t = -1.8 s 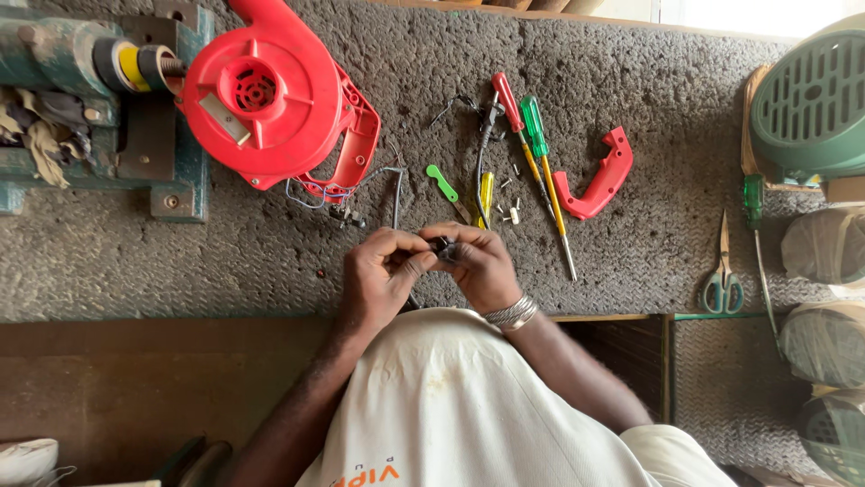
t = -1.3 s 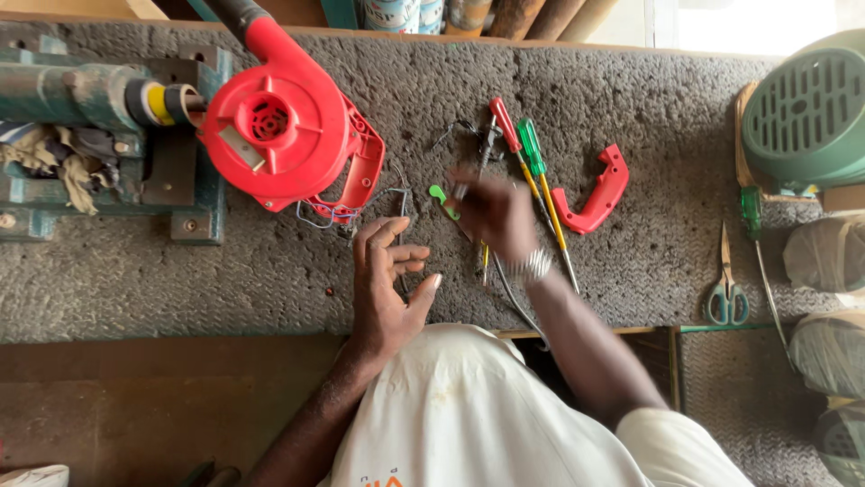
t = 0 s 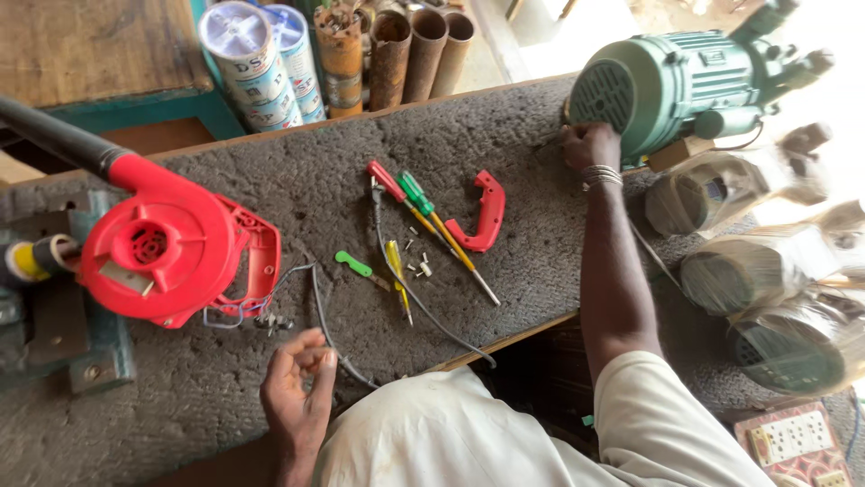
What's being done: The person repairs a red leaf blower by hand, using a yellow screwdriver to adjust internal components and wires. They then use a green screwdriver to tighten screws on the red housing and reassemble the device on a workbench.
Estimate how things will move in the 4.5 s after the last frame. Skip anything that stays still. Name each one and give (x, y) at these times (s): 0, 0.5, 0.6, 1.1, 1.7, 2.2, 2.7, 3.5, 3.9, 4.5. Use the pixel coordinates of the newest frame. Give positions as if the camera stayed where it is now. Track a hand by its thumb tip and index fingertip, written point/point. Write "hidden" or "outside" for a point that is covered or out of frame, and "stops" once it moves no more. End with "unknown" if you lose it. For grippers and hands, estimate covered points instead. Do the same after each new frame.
small black part with short wires: (557, 141) (564, 177) stops
black blower power cord: (324, 325) (331, 323) (324, 321) (321, 306) (282, 274) (362, 288) (353, 299) (341, 332) (348, 311) (371, 281)
wired blower trigger switch: (273, 323) (273, 323) (273, 323) (273, 323) (292, 265) (313, 256) (313, 256) (306, 303) (305, 306) (322, 294)
left hand: (330, 356)/(316, 334) (339, 324)/(319, 319) (336, 322)/(321, 318) (328, 310)/(322, 302) (283, 264)/(278, 252) (351, 281)/(349, 276) (338, 303)/(324, 279) (310, 311)/(311, 297) (306, 316)/(303, 305) (246, 323)/(195, 312)
right hand: (560, 127)/(573, 136) (427, 221)/(410, 232) (361, 265)/(351, 264) (324, 272)/(316, 255) (358, 215)/(360, 221) (370, 295)/(361, 283) (349, 276)/(344, 247) (323, 320)/(324, 288) (347, 320)/(343, 286) (373, 294)/(371, 286)

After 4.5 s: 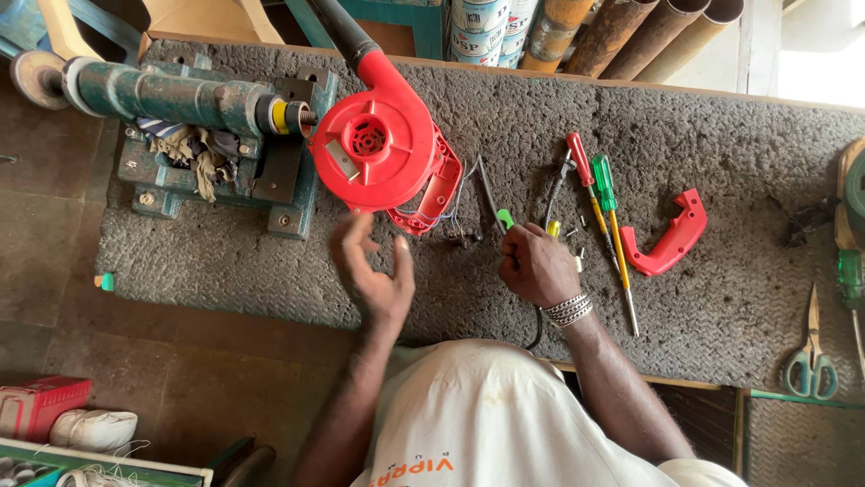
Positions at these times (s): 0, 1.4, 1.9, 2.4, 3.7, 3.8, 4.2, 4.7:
red leaf blower body: (374, 146) (413, 106) stops
black blower nozzle: (341, 27) (333, 31) (327, 27) (326, 27) (331, 23) (331, 22) (327, 19) (324, 14)
black blower power cord: (511, 246) (498, 238) (507, 275) stops
wired blower trigger switch: (465, 239) (466, 201) hidden hidden hidden hidden hidden hidden
left hand: (403, 239)/(372, 212) (388, 153)/(395, 62) (388, 158)/(407, 84) (385, 158)/(406, 84) (390, 161)/(407, 87) (391, 162)/(408, 86) stops
right hand: (511, 260)/(513, 251) (467, 218)/(468, 198) (447, 184)/(450, 177) (446, 181)/(450, 177) (447, 196)/(449, 187) (447, 195)/(448, 187) (446, 200)/(446, 191) (450, 179)/(454, 168)

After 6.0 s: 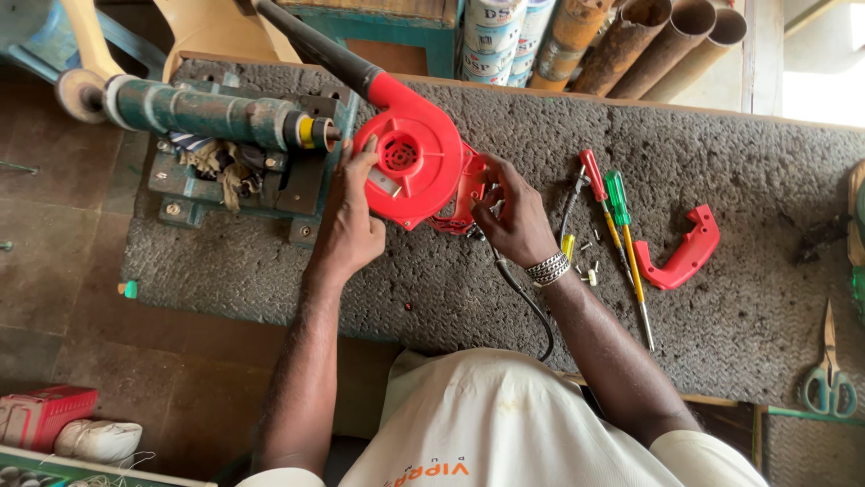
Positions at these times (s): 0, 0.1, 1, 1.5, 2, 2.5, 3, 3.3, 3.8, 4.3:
red leaf blower body: (408, 160) (411, 161) (405, 209) (417, 235) (434, 244) (439, 256) stops
black blower nozzle: (318, 47) (325, 51) (307, 101) (312, 110) (321, 123) (334, 111) (341, 112) (334, 107) (322, 116) (309, 121)
left hand: (367, 212)/(371, 153) (359, 201)/(363, 151) (368, 236)/(347, 209) (381, 266)/(357, 233) (405, 281)/(377, 249) (365, 135)/(368, 85) (376, 100)/(364, 97) (364, 110)/(357, 90) (349, 117)/(341, 99) (321, 110)/(317, 101)
right hand: (478, 204)/(483, 154) (469, 198)/(484, 145) (450, 224)/(460, 182) (463, 254)/(478, 215) (434, 278)/(443, 159) (423, 273)/(443, 203) (430, 270)/(437, 202) (434, 277)/(441, 206) stops

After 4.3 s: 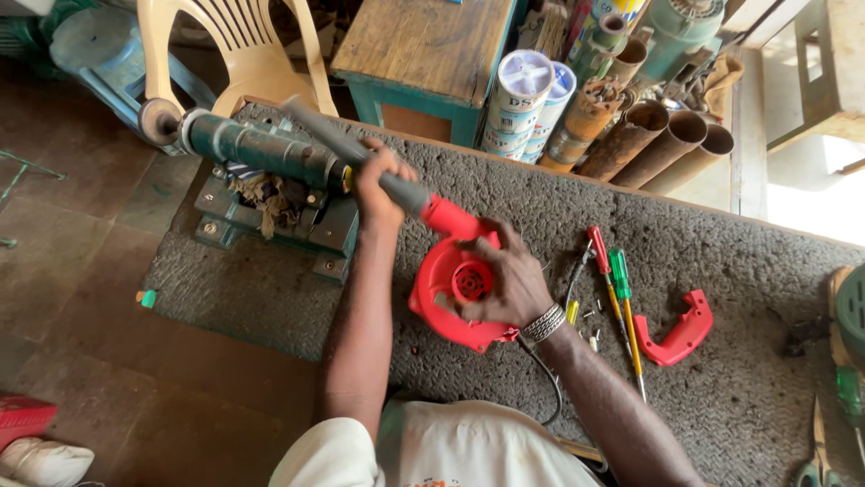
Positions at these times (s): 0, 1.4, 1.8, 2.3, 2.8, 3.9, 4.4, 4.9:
red leaf blower body: (464, 287) (447, 268) (447, 268) (458, 272) (457, 278) (461, 273) (456, 288) (456, 288)
black blower nozzle: (357, 157) (241, 253) stops
green-handled screwdriver with yellow shaft: (627, 308) (627, 308) (627, 308) (627, 308) (627, 308) (634, 304) (590, 218) (573, 215)
small yellow screwdriver: (572, 314) (572, 314) (560, 311) (585, 301) (576, 300) (571, 313) stops
left hand: (370, 150)/(366, 142) (273, 269)/(222, 253) (408, 250)/(391, 215) (439, 252)/(433, 225) (445, 254)/(435, 233) (428, 226)/(415, 201) (538, 260)/(559, 246) (528, 251)/(536, 250)
right hand: (455, 308)/(463, 247) (490, 260)/(506, 218) (566, 305)/(576, 286) (584, 289)/(587, 268) (566, 284)/(575, 267) (628, 273)/(637, 268) (634, 166)/(716, 98) (600, 182)/(671, 126)

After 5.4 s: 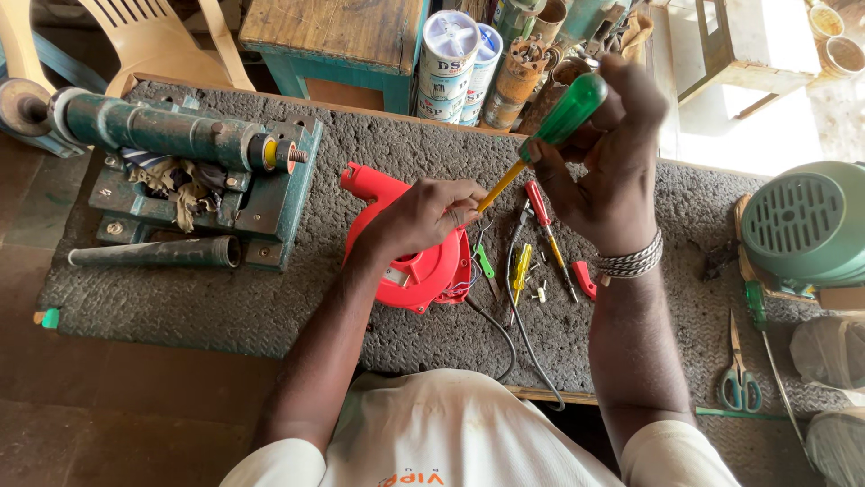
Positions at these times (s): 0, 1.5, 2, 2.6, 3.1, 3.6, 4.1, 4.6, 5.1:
green-handled screwdriver with yellow shaft: (522, 162) (480, 160) (494, 157) (478, 167) (498, 163) (488, 164) (509, 154) (610, 152) (651, 102)
left hand: (477, 217)/(481, 205) (460, 282)/(448, 206) (459, 281)/(448, 204) (456, 274)/(447, 205) (458, 273)/(447, 204) (456, 274)/(446, 204) (454, 274)/(447, 202) (501, 232)/(510, 170) (508, 216)/(507, 206)
right hand: (540, 133)/(603, 68) (593, 100)/(557, 113) (576, 77)/(559, 89) (634, 76)/(572, 87) (650, 35)/(606, 90) (593, 47)/(559, 80) (568, 107)/(572, 78) (681, 126)/(590, 100) (535, 127)/(583, 108)

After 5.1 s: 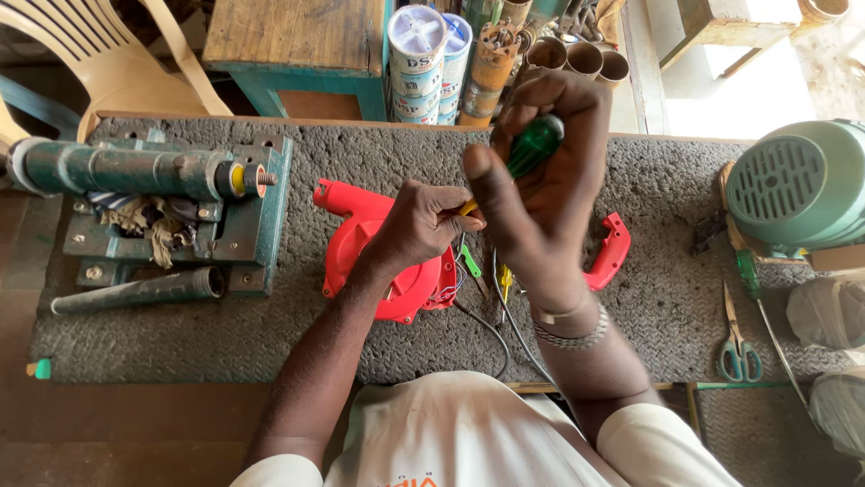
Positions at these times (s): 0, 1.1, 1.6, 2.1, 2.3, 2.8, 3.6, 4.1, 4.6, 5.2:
green-handled screwdriver with yellow shaft: (507, 169) (476, 197) (462, 177) (368, 134) (360, 135) (397, 246) (319, 207) (300, 244) (278, 257) (278, 273)
left hand: (480, 221)/(479, 211) (476, 236)/(482, 209) (473, 232)/(441, 211) (432, 188)/(427, 168) (392, 207)/(402, 196) (379, 299)/(368, 285) (308, 271)/(322, 261) (322, 292)/(330, 265) (317, 286)/(322, 267) (322, 291)/(321, 267)
right hand: (470, 146)/(522, 119) (592, 137)/(547, 149) (479, 164)/(471, 163) (442, 237)/(439, 225) (444, 218)/(441, 212) (392, 294)/(374, 227) (373, 232)/(384, 143) (243, 192)/(242, 162) (171, 256)/(171, 215) (176, 288)/(171, 258)

